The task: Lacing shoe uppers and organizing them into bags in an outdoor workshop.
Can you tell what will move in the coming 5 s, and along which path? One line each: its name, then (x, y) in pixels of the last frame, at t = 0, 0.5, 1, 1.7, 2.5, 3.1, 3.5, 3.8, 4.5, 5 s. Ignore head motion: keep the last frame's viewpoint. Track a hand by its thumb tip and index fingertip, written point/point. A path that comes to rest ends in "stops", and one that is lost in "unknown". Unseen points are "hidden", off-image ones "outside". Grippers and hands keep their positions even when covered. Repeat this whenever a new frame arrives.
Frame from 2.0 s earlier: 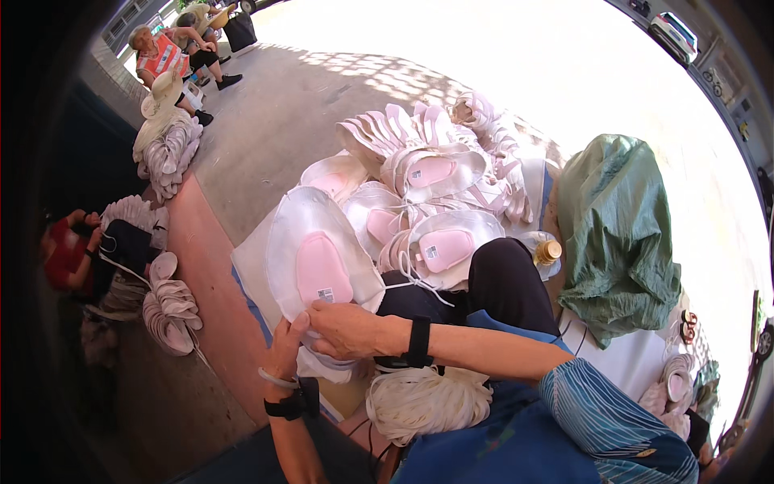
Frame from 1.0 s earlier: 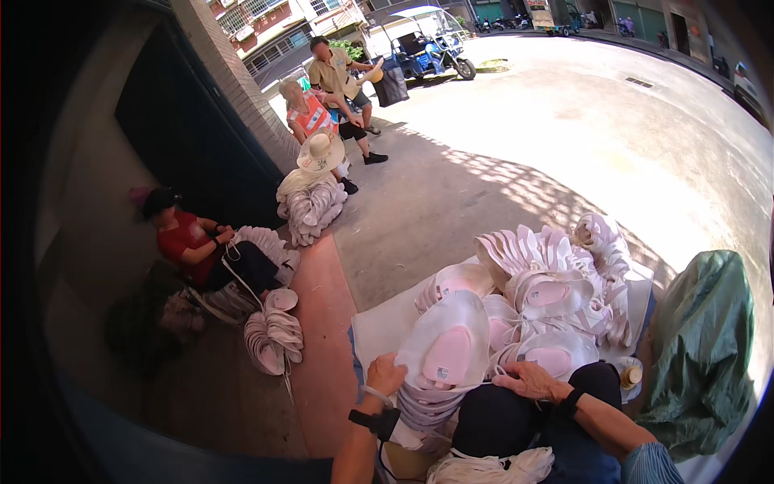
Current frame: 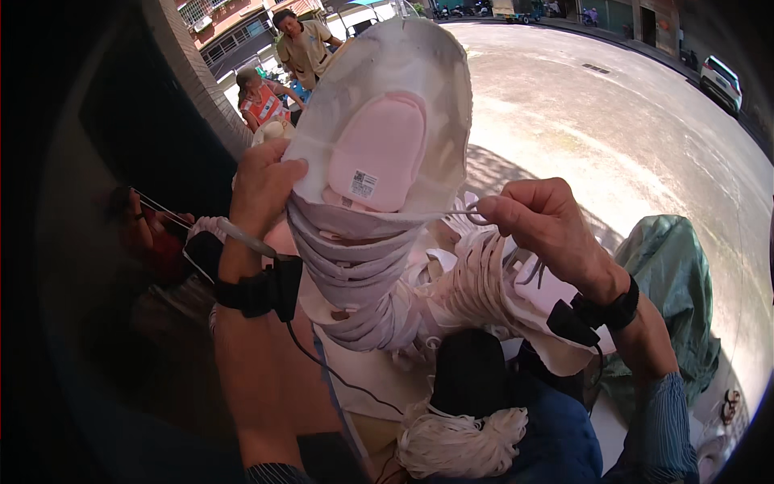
strung bundle of pink shoe uppers: (387, 260) (472, 255) (480, 274) (521, 271) (515, 266) (487, 275) (459, 273) (478, 275) (519, 284) (505, 288)
white shoelace: (466, 213) (543, 188) (520, 218) (497, 263) (518, 317) (478, 301) (500, 309) (515, 298) (529, 290) (487, 289)
left hand: (301, 165)/(312, 156) (372, 165)/(375, 158) (397, 226)/(398, 225) (432, 255)/(441, 220) (508, 323)/(525, 298) (486, 318)/(485, 311) (500, 324)/(496, 316) (511, 316)/(509, 307) (529, 312)/(526, 309) (474, 281)/(484, 283)
right hand: (485, 207)/(490, 236) (560, 180)/(561, 197) (533, 216)/(540, 230) (502, 278)/(503, 274) (521, 326)/(522, 337) (484, 303)/(487, 325) (508, 306)/(507, 319) (523, 298)/(516, 303) (528, 295)/(525, 300) (558, 345)/(571, 308)

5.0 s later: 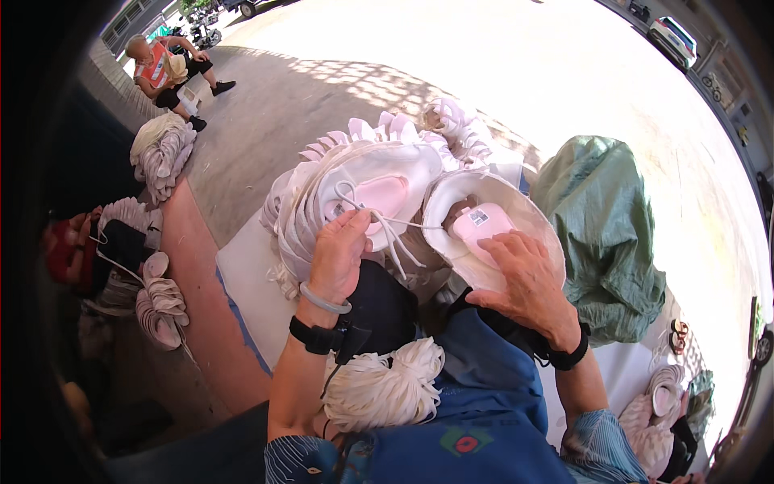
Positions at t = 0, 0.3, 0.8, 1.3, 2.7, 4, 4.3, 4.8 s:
strung bundle of pink shoe uppers: (399, 218) (397, 215) (375, 236) (366, 238) (357, 238) (346, 243) (355, 244) (360, 233)
white shoelace: (377, 220) (329, 227) (322, 250) (349, 239) (371, 255) (403, 282) (411, 294) (416, 290)
left hand: (359, 212)/(373, 213) (309, 206)/(325, 209) (303, 229)/(323, 234) (336, 237)/(350, 240) (370, 252)/(358, 235) (397, 274)/(389, 260) (405, 271)/(404, 261) (397, 264)/(398, 260)
right hand: (477, 288)/(491, 240) (442, 307)/(441, 284) (420, 351)/(423, 327) (365, 248)/(378, 251) (394, 268)/(405, 300) (414, 318)/(429, 328) (478, 417)/(492, 405) (596, 423)/(567, 414)

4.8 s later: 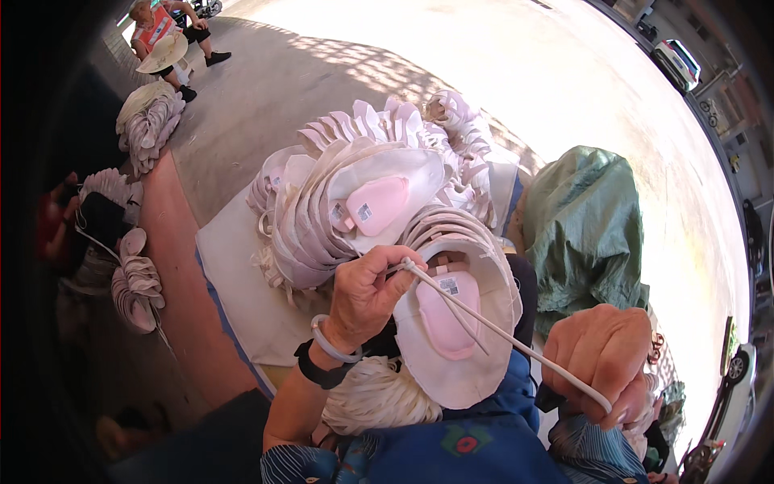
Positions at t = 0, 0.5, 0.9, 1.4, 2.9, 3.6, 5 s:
strung bundle of pink shoe uppers: (393, 236) (391, 243) (397, 249) (403, 247) (385, 240) (379, 242) (326, 239)
white shoelace: (453, 302) (435, 298) (486, 311) (396, 191) (397, 248) (346, 255) (372, 232)
left hand: (415, 267)/(415, 262) (410, 276)/(416, 260) (442, 299)/(450, 288) (384, 261)/(401, 263) (329, 204)/(333, 213) (268, 198)/(282, 194) (371, 225)/(386, 237)
right hand: (639, 428)/(608, 423) (495, 328)/(488, 348) (658, 322)/(637, 345) (503, 205)/(513, 121) (488, 286)/(486, 294) (392, 277)/(392, 283) (391, 230)/(382, 238)

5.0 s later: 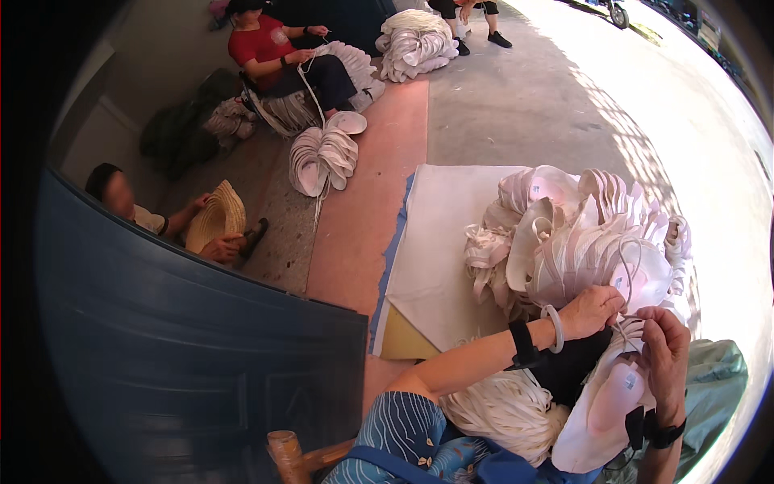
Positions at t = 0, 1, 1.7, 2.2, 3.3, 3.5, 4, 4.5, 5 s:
strung bundle of pink shoe uppers: (593, 284) (635, 316) (630, 313) (629, 315) (625, 326) (621, 330) (619, 325) (611, 309) (615, 303)
white shoelace: (626, 309) (623, 326) (611, 318) (615, 322) (615, 316) (611, 318) (609, 326) (608, 322) (612, 331)
left hand: (623, 301)/(620, 316) (615, 313)/(618, 321) (603, 329)/(604, 325) (617, 316)/(621, 305) (608, 312)/(593, 310) (603, 313)/(589, 319) (603, 324)/(594, 331) (596, 328)/(586, 329) (602, 333)/(591, 329)
right hand: (650, 321)/(639, 321) (639, 353)/(644, 354) (615, 334)/(618, 336) (631, 326)/(626, 321) (647, 323)/(651, 319) (653, 318)/(650, 314) (649, 319)/(644, 317) (649, 309)/(643, 305) (648, 319)/(643, 313)

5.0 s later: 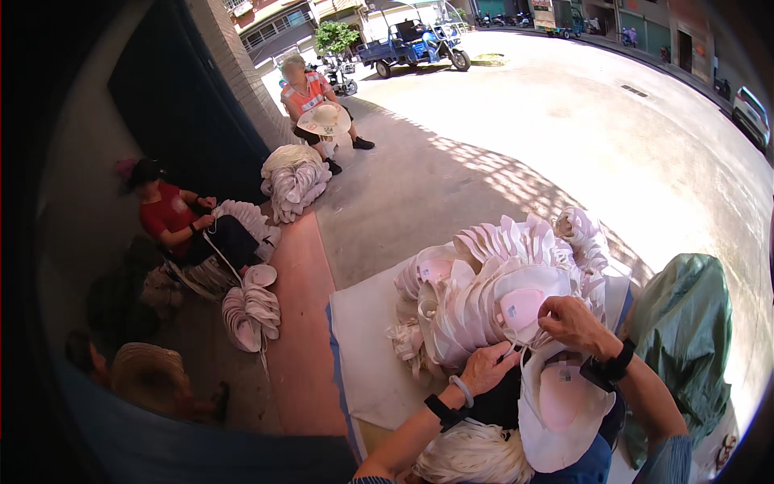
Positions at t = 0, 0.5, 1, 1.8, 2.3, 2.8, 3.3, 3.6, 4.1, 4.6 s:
strung bundle of pink shoe uppers: (514, 327) (508, 325) (509, 328) (522, 338) (523, 337) (516, 339) (517, 341) (511, 331) (522, 307) (656, 313)
white shoelace: (525, 348) (529, 346) (530, 336) (524, 345) (531, 344) (529, 347) (521, 346) (509, 332) (539, 307) (761, 291)
left hand: (518, 355)/(509, 357) (522, 356)/(517, 355) (526, 333)/(524, 338) (518, 340)/(523, 343) (520, 343)/(524, 341) (524, 337)/(524, 348) (496, 349)/(503, 341) (424, 350)/(419, 341) (463, 347)/(456, 331) (476, 318)/(465, 275)
right hand: (547, 321)/(544, 318) (553, 316)/(554, 314) (538, 310)/(536, 312) (549, 311)/(544, 306) (556, 307)/(551, 302) (555, 310)/(550, 302) (536, 319)/(542, 314) (514, 344)/(515, 334) (542, 295)/(539, 298) (767, 256)/(759, 256)

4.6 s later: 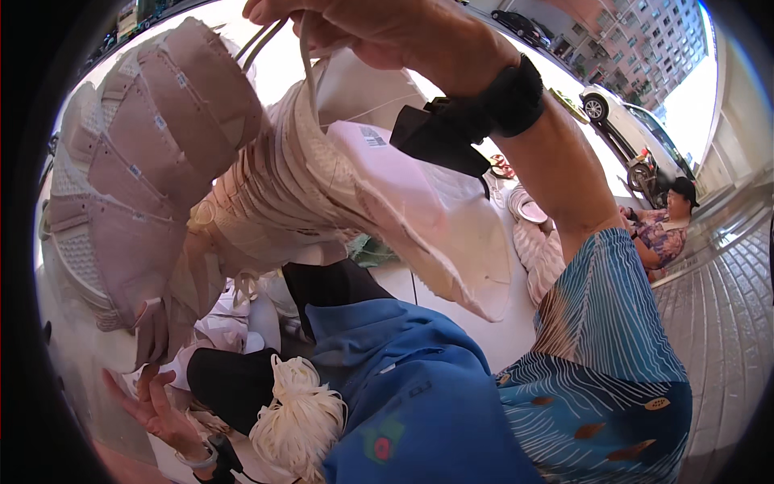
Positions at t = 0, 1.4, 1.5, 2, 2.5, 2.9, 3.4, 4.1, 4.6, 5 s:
strung bundle of pink shoe uppers: (248, 188) (487, 279) (492, 275) (491, 285) (494, 291) stops
white shoelace: (284, 42) hidden hidden (515, 299) hidden hidden hidden hidden hidden hidden
green woven sack: (373, 250) (373, 250) (373, 250) (373, 250) (373, 250) (373, 250) (373, 250) (373, 250) (383, 125) (384, 143)
left hand: (145, 381)/(115, 361) (191, 362)/(175, 344) (193, 357)/(177, 339) (194, 353)/(178, 334) (190, 354)/(176, 336) (190, 364)/(175, 348) (190, 361)/(176, 347) (200, 367)/(182, 350) (246, 294)/(239, 280) (313, 214)/(283, 194)
right hand: (251, 13)/(250, 26) (511, 260)/(506, 264) (525, 251)/(517, 255) (546, 288)/(536, 292) (538, 336)/(530, 345) (482, 294)/(481, 300) (561, 192)/(542, 191) (403, 240)/(403, 244) (378, 178)/(376, 191) (331, 125)/(325, 145)

